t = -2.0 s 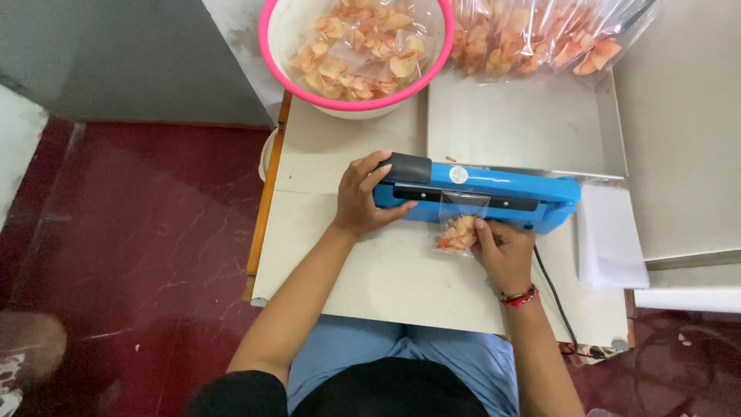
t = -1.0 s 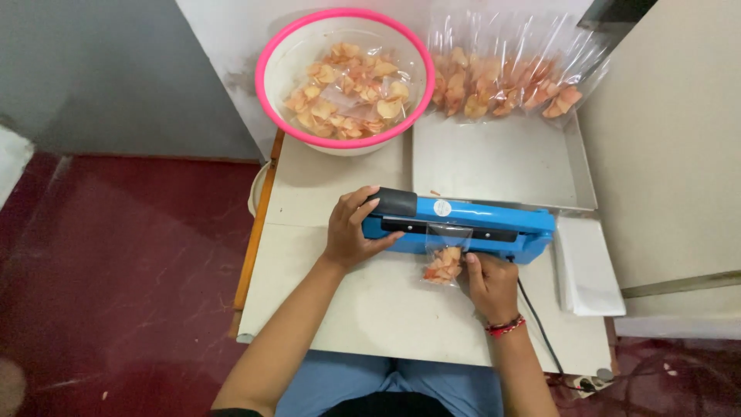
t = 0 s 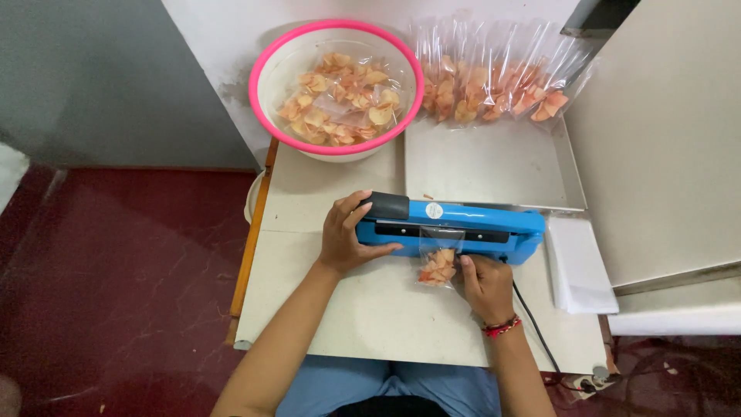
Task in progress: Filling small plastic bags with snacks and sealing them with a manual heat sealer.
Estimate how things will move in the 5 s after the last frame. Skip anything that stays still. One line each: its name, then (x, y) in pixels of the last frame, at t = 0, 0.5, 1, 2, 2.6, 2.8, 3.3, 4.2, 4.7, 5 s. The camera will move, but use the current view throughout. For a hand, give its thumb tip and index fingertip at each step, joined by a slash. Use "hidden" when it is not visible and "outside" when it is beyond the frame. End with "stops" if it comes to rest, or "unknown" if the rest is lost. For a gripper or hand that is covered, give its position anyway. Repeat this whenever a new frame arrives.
left hand: (401, 243)/(371, 207) (400, 244)/(371, 207) (400, 243)/(370, 207) (400, 242)/(371, 207) (401, 242)/(371, 209) (401, 243)/(371, 210) (402, 242)/(371, 209) (410, 229)/(388, 186) (433, 266)/(434, 240) (425, 257)/(423, 246)
right hand: (463, 252)/(468, 280) (463, 251)/(467, 279) (464, 250)/(468, 280) (441, 264)/(451, 273) (436, 265)/(446, 279) (434, 264)/(445, 278) (434, 263)/(442, 276) (439, 273)/(438, 279) (429, 277)/(437, 272) (430, 277)/(438, 275)

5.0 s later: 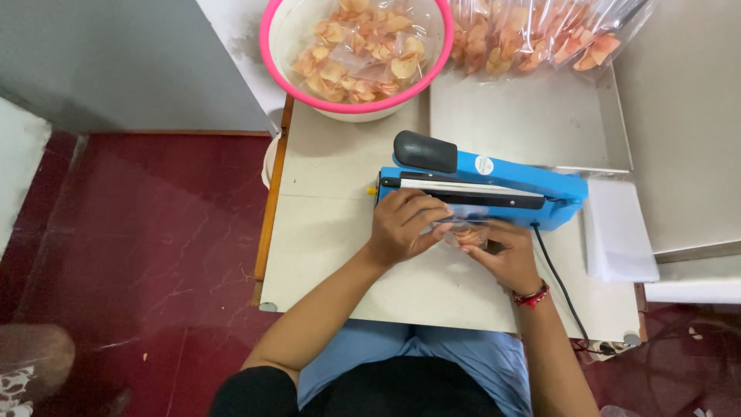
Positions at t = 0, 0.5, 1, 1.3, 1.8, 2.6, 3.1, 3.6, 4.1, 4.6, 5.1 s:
small clear bag of chips: (467, 231) (468, 233) (469, 240) (467, 239) (462, 246) (464, 246) (457, 250) (466, 243) (465, 243) (464, 241) (465, 225)
left hand: (451, 224)/(450, 212) (455, 226)/(451, 225) (462, 233)/(455, 233) (463, 231)/(456, 233) (461, 229)/(462, 226) (472, 243)/(474, 240) (468, 233)/(468, 232) (461, 229)/(465, 226) (460, 234)/(463, 229) (463, 251)/(468, 201) (464, 241)/(462, 207)
right hand: (455, 244)/(464, 242) (459, 242)/(474, 236) (472, 238)/(480, 222) (470, 226)/(466, 228) (476, 229)/(481, 229) (473, 237)/(476, 234) (471, 233)/(471, 230) (483, 226)/(484, 227) (487, 228)/(487, 229) (496, 234)/(493, 232) (516, 223)/(512, 226)

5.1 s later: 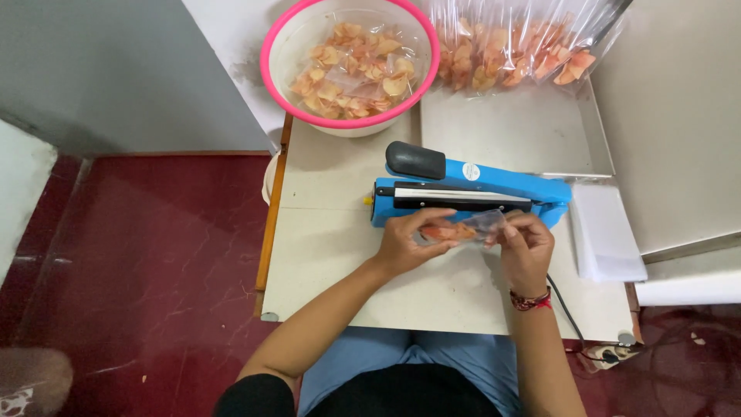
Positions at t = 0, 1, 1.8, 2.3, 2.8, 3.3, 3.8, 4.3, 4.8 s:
small clear bag of chips: (459, 229) (441, 229) (444, 230) (451, 233) (448, 236) (267, 53) (330, 24) hidden hidden
left hand: (458, 243)/(455, 211) (449, 232)/(435, 213) (463, 251)/(435, 187) (456, 238)/(448, 223) (454, 251)/(444, 227) (261, 54)/(255, 56) (335, 18)/(315, 18) (329, 41)/(316, 26) (352, 57)/(338, 32)
right hand: (507, 226)/(503, 229) (448, 248)/(442, 236) (459, 243)/(456, 231) (453, 246)/(456, 225) (453, 246)/(454, 227) (454, 245)/(449, 215) (448, 251)/(439, 223) (446, 250)/(437, 234) (442, 252)/(433, 240)

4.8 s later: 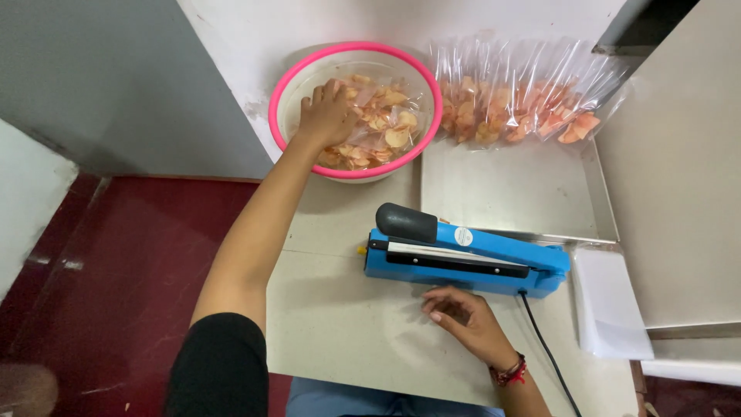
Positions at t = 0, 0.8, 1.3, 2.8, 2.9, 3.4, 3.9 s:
small clear bag of chips: hidden hidden (578, 123) (573, 119) (574, 123) (472, 291) (443, 322)
left hand: (355, 110)/(344, 86) (357, 233)/(365, 215) (363, 236)/(377, 234) (358, 236)/(374, 223) (355, 235)/(368, 219) (417, 312)/(428, 274) (435, 314)/(445, 302)
right hand: (430, 313)/(422, 299) (554, 278)/(510, 298) (579, 135)/(586, 118) (592, 113)/(592, 109) (601, 124)/(596, 119) (501, 288)/(500, 287) (464, 321)/(470, 304)

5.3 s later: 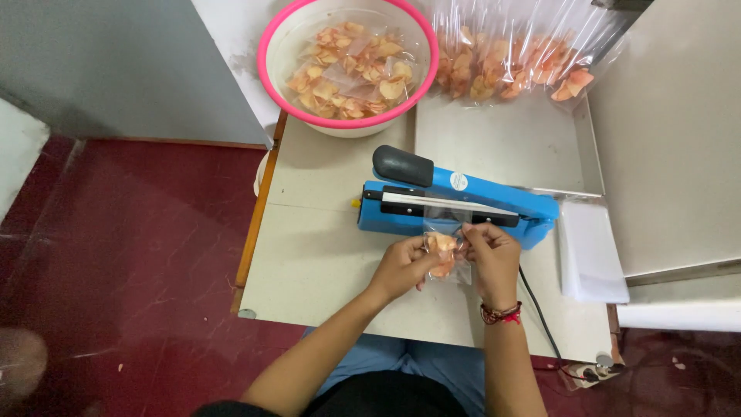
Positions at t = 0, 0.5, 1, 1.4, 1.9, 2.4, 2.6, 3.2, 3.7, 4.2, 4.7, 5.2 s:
left hand: (442, 259)/(442, 257) (443, 252)/(442, 255) (441, 248)/(443, 248) (440, 246)/(443, 245) (439, 247)/(444, 241) (444, 250)/(443, 240) (444, 249)/(442, 240) (440, 249)/(435, 246) (439, 249)/(429, 245) stops
right hand: (463, 226)/(460, 231) outside/(690, 357) (523, 164)/(519, 152) (488, 168)/(479, 166) (480, 187)/(475, 172) (466, 191)/(475, 186) stops

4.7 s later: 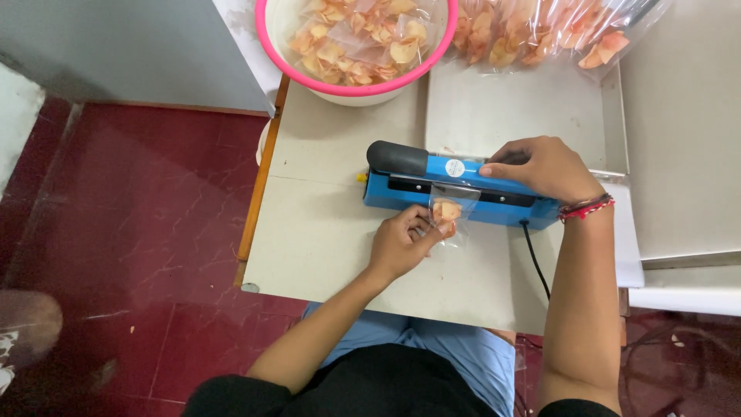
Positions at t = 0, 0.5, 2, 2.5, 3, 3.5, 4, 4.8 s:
small clear bag of chips: (449, 213) (448, 213) (445, 218) (445, 218) (445, 218) (444, 221) (446, 223) (438, 235)
left hand: (446, 229)/(436, 223) (444, 227)/(431, 222) (379, 152)/(396, 138) (377, 156)/(397, 144) (376, 154)/(393, 141) (376, 156)/(394, 145) (378, 153)/(395, 144) (435, 232)/(433, 215)
right hand: (475, 168)/(490, 163) (477, 168)/(490, 164) (483, 172)/(499, 148) (548, 204)/(564, 179) (458, 236)/(464, 228) (447, 245)/(450, 229) (450, 245)/(453, 229) (438, 259)/(443, 243)

